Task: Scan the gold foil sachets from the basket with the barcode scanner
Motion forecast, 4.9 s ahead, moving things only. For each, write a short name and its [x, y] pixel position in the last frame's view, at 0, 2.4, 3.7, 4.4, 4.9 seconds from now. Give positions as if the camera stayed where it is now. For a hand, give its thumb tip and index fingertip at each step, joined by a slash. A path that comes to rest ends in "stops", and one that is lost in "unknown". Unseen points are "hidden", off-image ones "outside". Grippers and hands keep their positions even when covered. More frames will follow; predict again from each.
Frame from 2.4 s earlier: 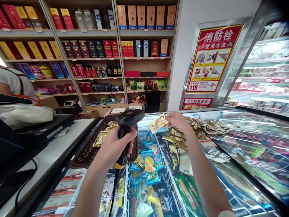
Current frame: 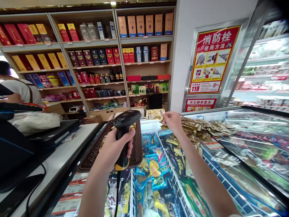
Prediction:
black barcode scanner: [125, 127] [113, 127] [107, 128] [123, 126] [127, 125]
gold foil sachet: hidden hidden [129, 126] [151, 124] [155, 110]
left hand: [137, 129]/[131, 137] [127, 131]/[122, 134] [119, 134]/[114, 141] [131, 130]/[127, 138] [138, 130]/[132, 137]
right hand: [161, 113]/[162, 116] [154, 122]/[156, 126] [126, 133]/[130, 129] [156, 118]/[158, 121] [162, 109]/[165, 113]

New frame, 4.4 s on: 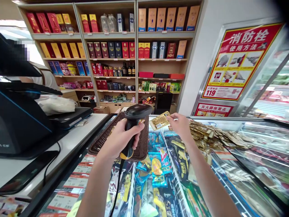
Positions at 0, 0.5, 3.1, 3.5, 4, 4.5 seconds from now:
black barcode scanner: [136, 119] [140, 118] [116, 113] [151, 120] [159, 125] [163, 128]
gold foil sachet: [160, 121] [167, 108] hidden hidden hidden hidden
gold foil sachet: hidden hidden hidden [168, 123] [171, 114] [167, 116]
left hand: [144, 124]/[138, 130] [151, 124]/[143, 130] [127, 124]/[123, 119] [161, 128]/[156, 127] [170, 134]/[164, 135] [173, 137]/[167, 140]
right hand: [166, 116]/[167, 119] [175, 107]/[177, 112] unknown

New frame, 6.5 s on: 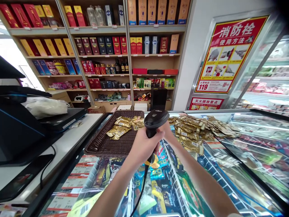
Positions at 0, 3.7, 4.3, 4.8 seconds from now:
black barcode scanner: [154, 124] [141, 119] [144, 120] [147, 122]
left hand: [165, 133]/[159, 136] [153, 127]/[148, 131] [157, 127]/[151, 130] [158, 130]/[152, 135]

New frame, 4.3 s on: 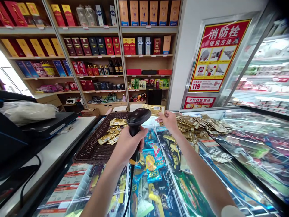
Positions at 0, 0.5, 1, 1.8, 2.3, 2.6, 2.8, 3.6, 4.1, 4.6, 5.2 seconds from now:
black barcode scanner: [136, 122] [140, 125] [137, 123] [141, 125] [142, 127] [138, 125] [134, 122] [138, 123] [137, 122] stops
gold foil sachet: [154, 110] [154, 110] [161, 116] hidden hidden hidden hidden hidden hidden hidden hidden
gold foil sachet: hidden hidden hidden hidden hidden hidden hidden [155, 106] [156, 107] [177, 112] hidden
left hand: [150, 129]/[144, 134] [151, 133]/[145, 139] [149, 130]/[143, 137] [152, 135]/[147, 140] [153, 136]/[147, 139] [149, 133]/[143, 138] [146, 132]/[141, 136] [149, 129]/[143, 138] [147, 128]/[141, 137] [145, 127]/[140, 132] [147, 129]/[142, 136]
right hand: [157, 113]/[160, 115] [159, 112]/[161, 115] [165, 115]/[166, 116] unknown

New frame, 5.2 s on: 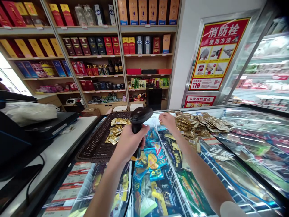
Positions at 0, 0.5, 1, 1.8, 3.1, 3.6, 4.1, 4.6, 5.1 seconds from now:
black barcode scanner: [139, 120] [147, 124] [135, 118] [140, 120] [140, 121] [143, 123] [137, 120] [133, 119] [137, 119]
left hand: [151, 127]/[146, 133] [157, 131]/[151, 136] [148, 125]/[143, 131] [152, 125]/[145, 133] [154, 127]/[146, 135] [156, 130]/[149, 139] [150, 126]/[145, 134] [146, 122]/[139, 132] [148, 124]/[142, 134]

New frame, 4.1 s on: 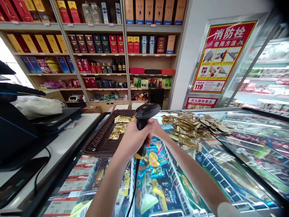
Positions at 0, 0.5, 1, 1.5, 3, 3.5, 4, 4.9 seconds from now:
black barcode scanner: [144, 117] [141, 115] [144, 116] [144, 117] [136, 115] [130, 114] [131, 114] [145, 117]
left hand: [157, 123]/[152, 131] [154, 120]/[146, 128] [155, 121]/[148, 131] [156, 123]/[148, 131] [149, 118]/[142, 126] [143, 120]/[137, 130] [144, 118]/[139, 126] [156, 122]/[151, 130]
right hand: [145, 125]/[148, 130] [170, 106]/[172, 112] [172, 106]/[174, 112] [173, 104]/[175, 110] [174, 112]/[175, 108] unknown

